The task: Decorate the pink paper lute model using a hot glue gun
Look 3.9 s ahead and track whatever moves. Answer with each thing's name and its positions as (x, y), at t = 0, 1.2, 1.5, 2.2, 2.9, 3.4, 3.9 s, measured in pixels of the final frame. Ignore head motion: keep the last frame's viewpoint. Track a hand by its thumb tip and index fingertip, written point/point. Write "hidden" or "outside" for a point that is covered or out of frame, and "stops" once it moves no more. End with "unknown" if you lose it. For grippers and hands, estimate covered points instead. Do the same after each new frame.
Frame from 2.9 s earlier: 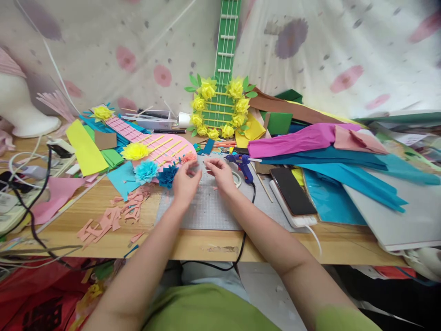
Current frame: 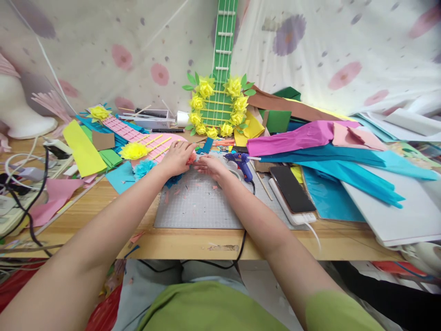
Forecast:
left hand: (187, 165)/(197, 147) (170, 160)/(166, 153) (170, 157)/(165, 152) (172, 160)/(165, 149) (168, 160)/(165, 148) (165, 153)/(162, 142) (176, 149)/(167, 139)
right hand: (196, 160)/(200, 159) (242, 170)/(256, 174) (241, 169)/(254, 172) (233, 169)/(242, 162) (234, 169)/(240, 162) stops

